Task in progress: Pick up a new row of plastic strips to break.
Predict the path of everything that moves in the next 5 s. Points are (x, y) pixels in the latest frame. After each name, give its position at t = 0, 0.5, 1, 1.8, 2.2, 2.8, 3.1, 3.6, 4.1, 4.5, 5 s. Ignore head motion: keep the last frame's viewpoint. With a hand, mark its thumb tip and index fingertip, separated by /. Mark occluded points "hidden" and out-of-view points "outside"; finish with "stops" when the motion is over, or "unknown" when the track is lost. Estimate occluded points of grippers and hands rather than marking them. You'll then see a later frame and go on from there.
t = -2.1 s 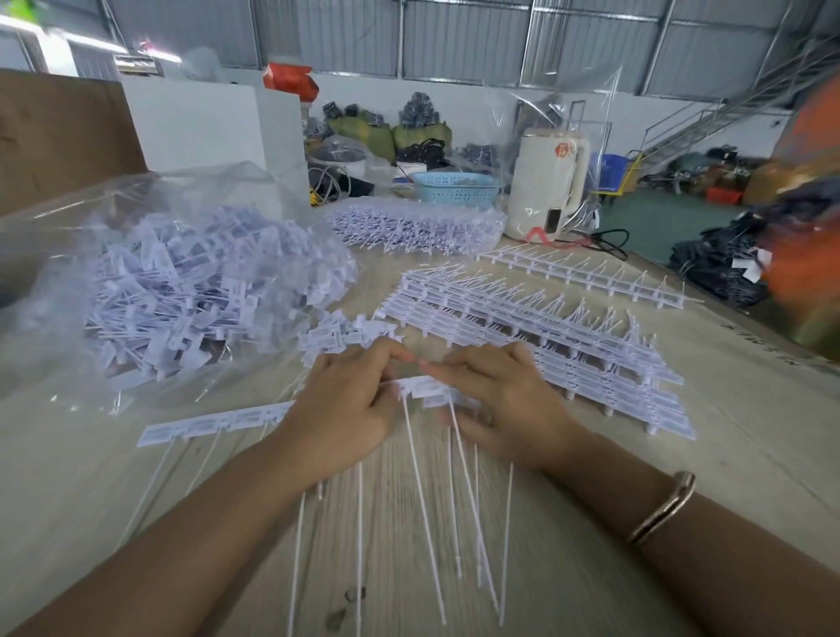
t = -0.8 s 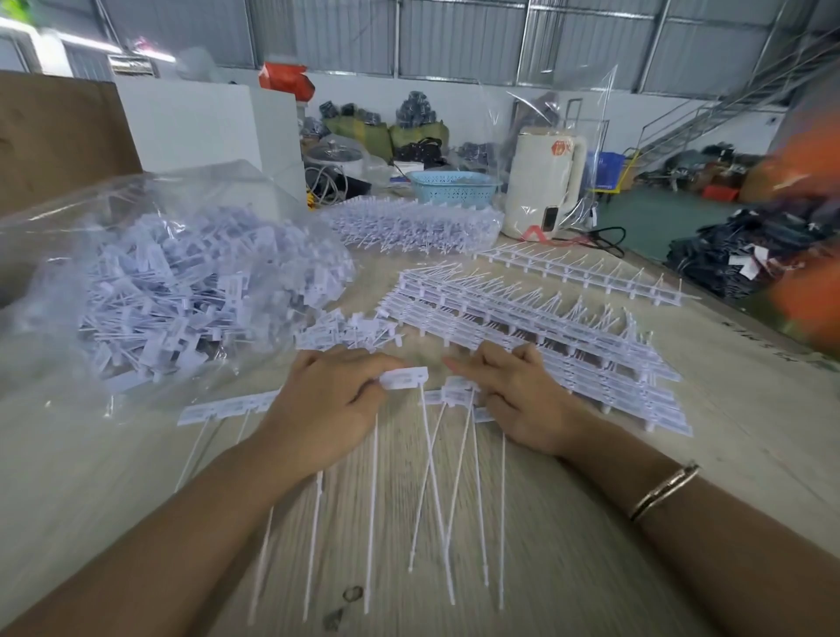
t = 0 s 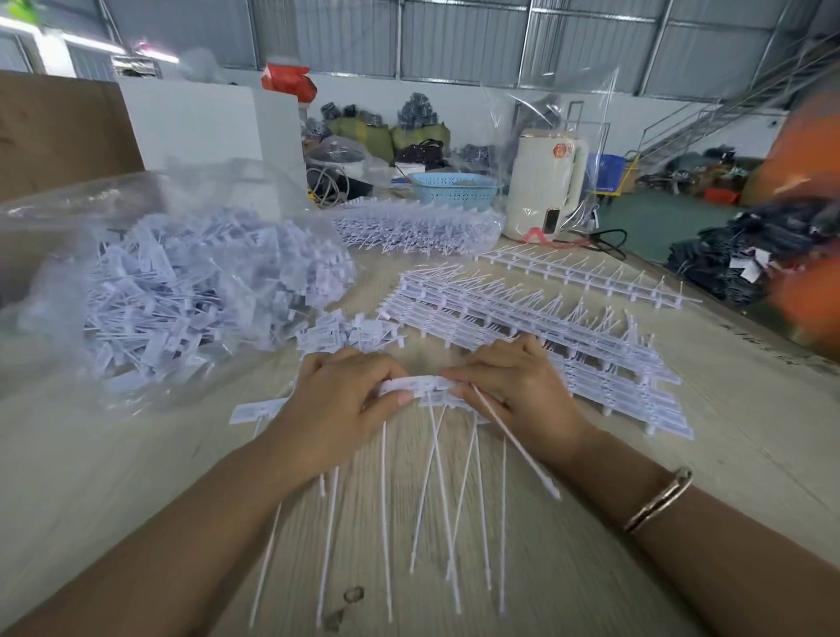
row of white plastic ties: (348, 398) (331, 390) (347, 396) (377, 385) (354, 382) (350, 401) (368, 399) (394, 380) (403, 381) (381, 366) (395, 388)
left hand: (412, 388)/(411, 390) (405, 377)/(406, 370) (418, 388)/(400, 372) (416, 388)/(414, 381) (411, 374)/(407, 368) (380, 381)/(409, 351) (399, 377)/(421, 353) (412, 378)/(415, 378) (420, 381)/(419, 376) (397, 363)/(407, 360) (418, 393)/(407, 369)
right hand: (447, 381)/(441, 369) (508, 332)/(492, 353) (474, 384)/(439, 355) (455, 372)/(444, 380) (508, 336)/(486, 336) (489, 379)/(443, 352) (438, 398)/(418, 366) (446, 375)/(440, 356) (453, 365)/(446, 378) (484, 345)/(456, 343) (471, 391)/(426, 350)

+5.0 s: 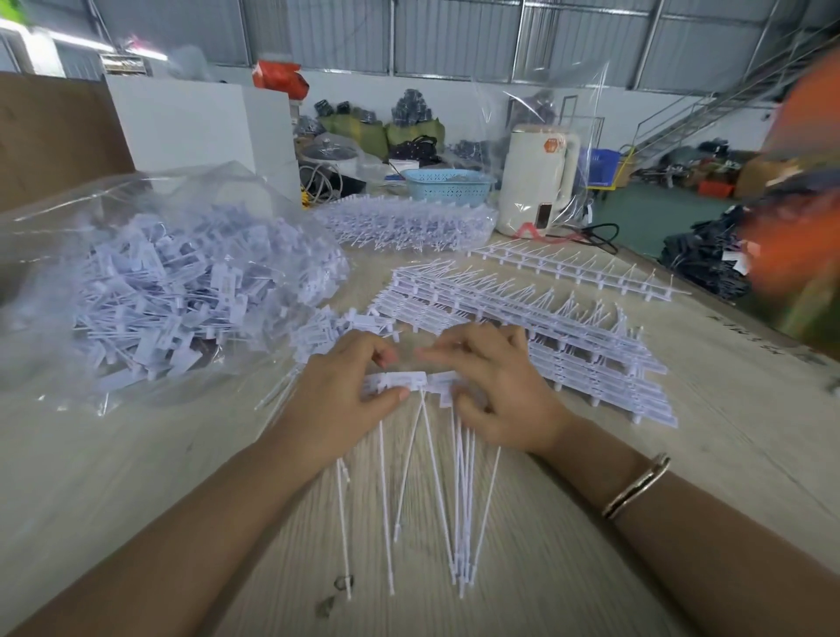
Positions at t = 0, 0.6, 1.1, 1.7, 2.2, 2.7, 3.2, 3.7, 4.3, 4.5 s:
row of white plastic ties: (383, 384) (392, 372) (400, 377) (386, 410) (384, 407) (402, 383) (382, 373) hidden hidden hidden
left hand: (406, 388)/(394, 364) (408, 368)/(396, 374) (414, 378)/(401, 381) (365, 386)/(401, 355) (380, 393)/(369, 404) (416, 377)/(404, 382) (401, 366)/(397, 373) (426, 345)/(416, 335) (369, 381)/(390, 365) (362, 391)/(376, 385)
right hand: (458, 385)/(413, 345) (435, 367)/(432, 350) (441, 364)/(431, 368) (475, 374)/(431, 339) (472, 371)/(428, 351) (422, 380)/(418, 375) (486, 329)/(463, 329) (496, 349)/(454, 314) (509, 414)/(499, 452) (495, 416)/(490, 456)

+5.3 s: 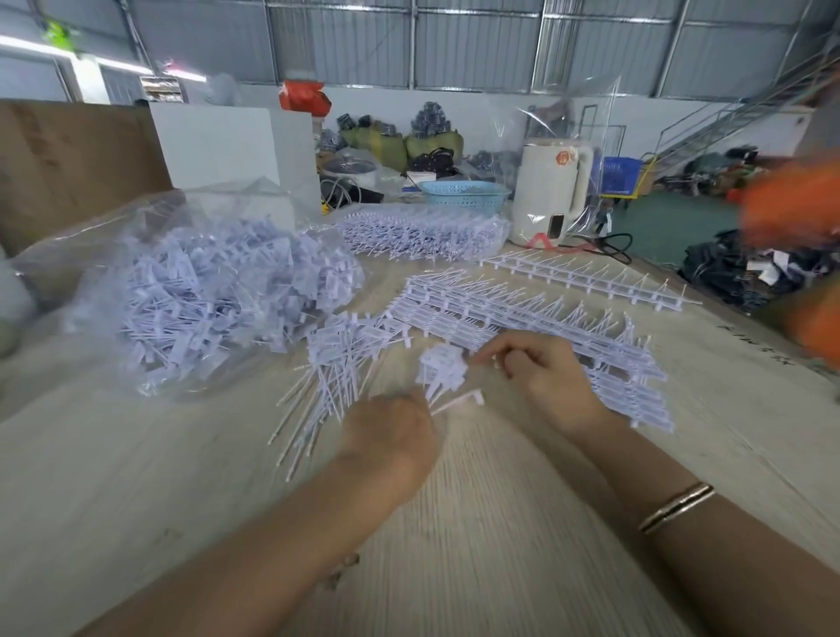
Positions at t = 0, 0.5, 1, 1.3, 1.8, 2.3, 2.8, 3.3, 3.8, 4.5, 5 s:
bunch of loose white plastic ties: (433, 384) (347, 338) (332, 339) (322, 344) (298, 366) (298, 366) hidden hidden hidden hidden hidden
row of white plastic ties: (532, 306) (532, 306) (532, 306) (532, 306) (522, 299) (522, 269) (526, 255) (525, 286) (511, 324) (436, 286) (405, 221)
left hand: (412, 407)/(407, 394) (345, 344)/(318, 337) (351, 366)/(344, 304) (344, 359)/(319, 308) (468, 429)/(457, 434) (463, 415)/(467, 416) (459, 318)/(467, 311) (440, 309)/(433, 301) (517, 323)/(519, 370) (330, 322)/(351, 336) (286, 241)/(286, 248)
right hand: (506, 353)/(473, 359) (512, 359)/(479, 368) (501, 372)/(472, 385) (491, 375)/(463, 389) (521, 307)/(515, 300) (512, 269)/(510, 265) (510, 248)/(494, 244) (491, 279)/(475, 274) (477, 282)/(465, 279) (480, 283)/(465, 271) (474, 215)/(432, 194)

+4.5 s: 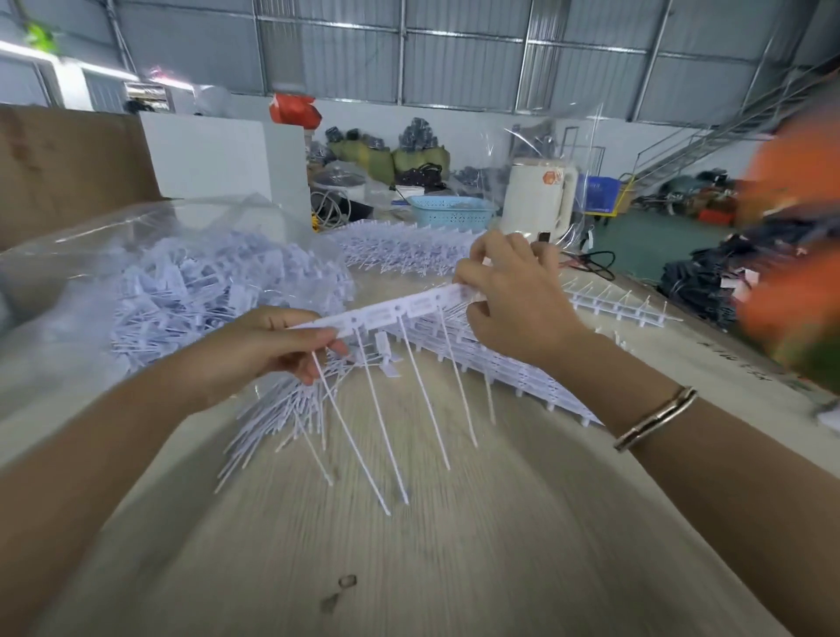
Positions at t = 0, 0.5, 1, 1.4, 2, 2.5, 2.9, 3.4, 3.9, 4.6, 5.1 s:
row of white plastic ties: (440, 302) (410, 239) (432, 260) (470, 387) (505, 388) (504, 389) (512, 405) (518, 399) (512, 390) (508, 400) (507, 399)
left hand: (331, 336)/(352, 350) (288, 255)/(287, 262) (281, 269)/(276, 274) (322, 325)/(330, 336) (385, 370)/(382, 375) (388, 411)/(384, 404) (393, 412)/(390, 405) (396, 422)/(396, 417) (385, 388)/(378, 416) (396, 387)/(390, 406) (388, 403)/(383, 396)
right hand: (477, 299)/(463, 287) (475, 233)/(433, 212) (459, 258)/(482, 256) (469, 396)/(482, 389) (381, 383)/(375, 358) (395, 411)/(399, 392) (402, 399)/(402, 408) (397, 406)/(392, 385) (415, 408)/(408, 387) (405, 391)/(402, 407) (392, 423)/(397, 394)

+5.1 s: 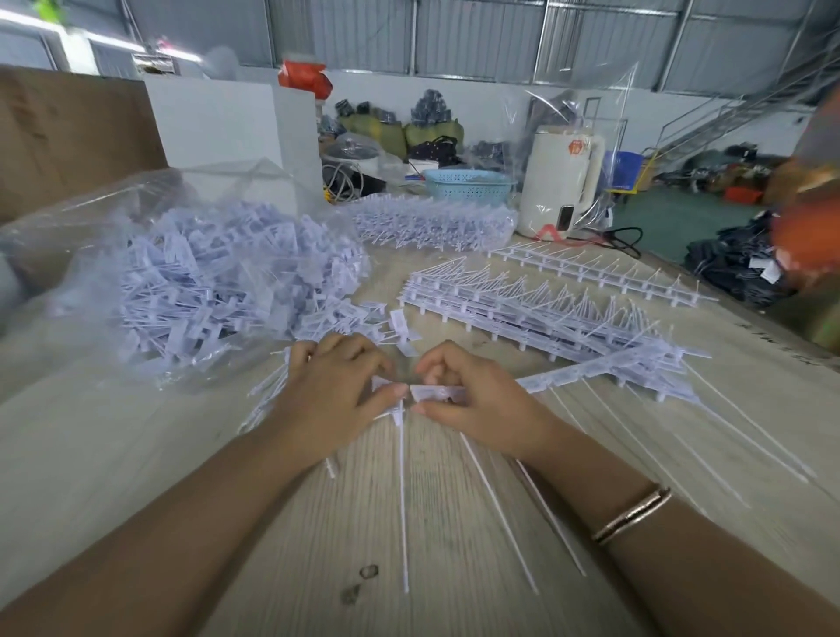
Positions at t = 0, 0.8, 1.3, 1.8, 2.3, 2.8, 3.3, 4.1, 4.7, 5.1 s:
row of white plastic ties: (538, 382) (525, 372) (532, 381) (525, 378) (505, 384) (519, 386) (517, 380) (518, 382) (525, 377) (502, 375)
left hand: (405, 384)/(399, 377) (418, 375)/(412, 393) (413, 370)/(400, 388) (406, 361)/(419, 379) (420, 389)/(404, 397) (413, 373)/(403, 391) (404, 364)/(402, 385) (421, 374)/(419, 401) (404, 361)/(412, 365) (412, 364)/(403, 395)
right hand: (409, 405)/(415, 375) (423, 384)/(419, 369) (434, 355)/(423, 387) (404, 404)/(406, 360) (425, 393)/(429, 379) (436, 367)/(430, 388) (431, 362)/(422, 379) (421, 398)/(421, 400) (417, 393)/(418, 353) (448, 368)/(461, 384)

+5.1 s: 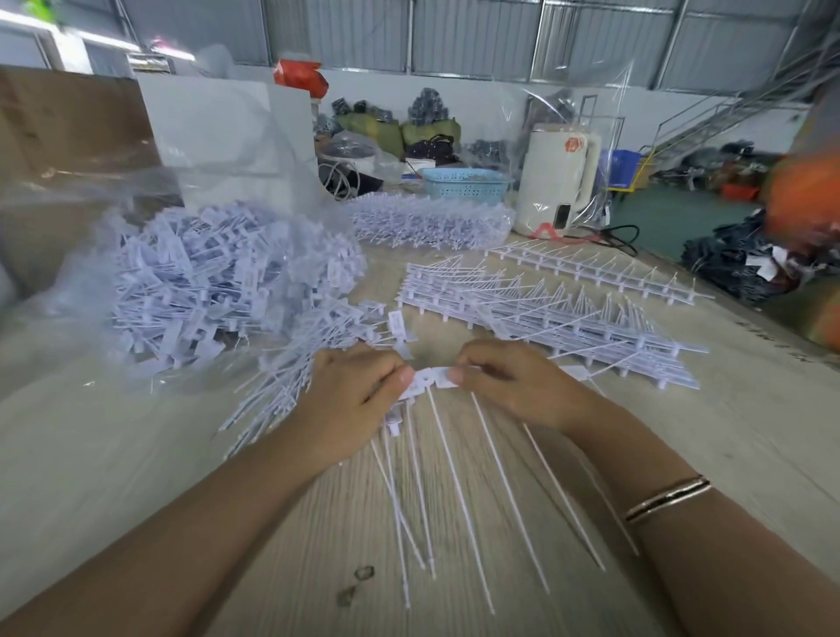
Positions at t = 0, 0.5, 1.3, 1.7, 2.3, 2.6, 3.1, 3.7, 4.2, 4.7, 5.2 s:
row of white plastic ties: (499, 376) (496, 383) (506, 382) (485, 385) (488, 389) (507, 381) (491, 379) (465, 381) (507, 384) (465, 387) (444, 381)
left hand: (407, 365)/(399, 396) (424, 381)/(412, 403) (424, 381)/(410, 406) (417, 381)/(405, 395) (408, 369)/(405, 393) (390, 365)/(389, 390) (417, 365)/(414, 397) (411, 370)/(407, 386) (400, 355)/(405, 376) (415, 370)/(421, 390) (408, 376)/(402, 396)
right hand: (444, 369)/(457, 385) (424, 386)/(426, 387) (411, 411)/(417, 379) (424, 392)/(432, 378) (424, 368)/(428, 386) (447, 357)/(439, 358) (394, 398)/(399, 357) (416, 382)/(419, 367) (462, 336)/(444, 337) (400, 395)/(402, 338) (420, 388)/(424, 370)

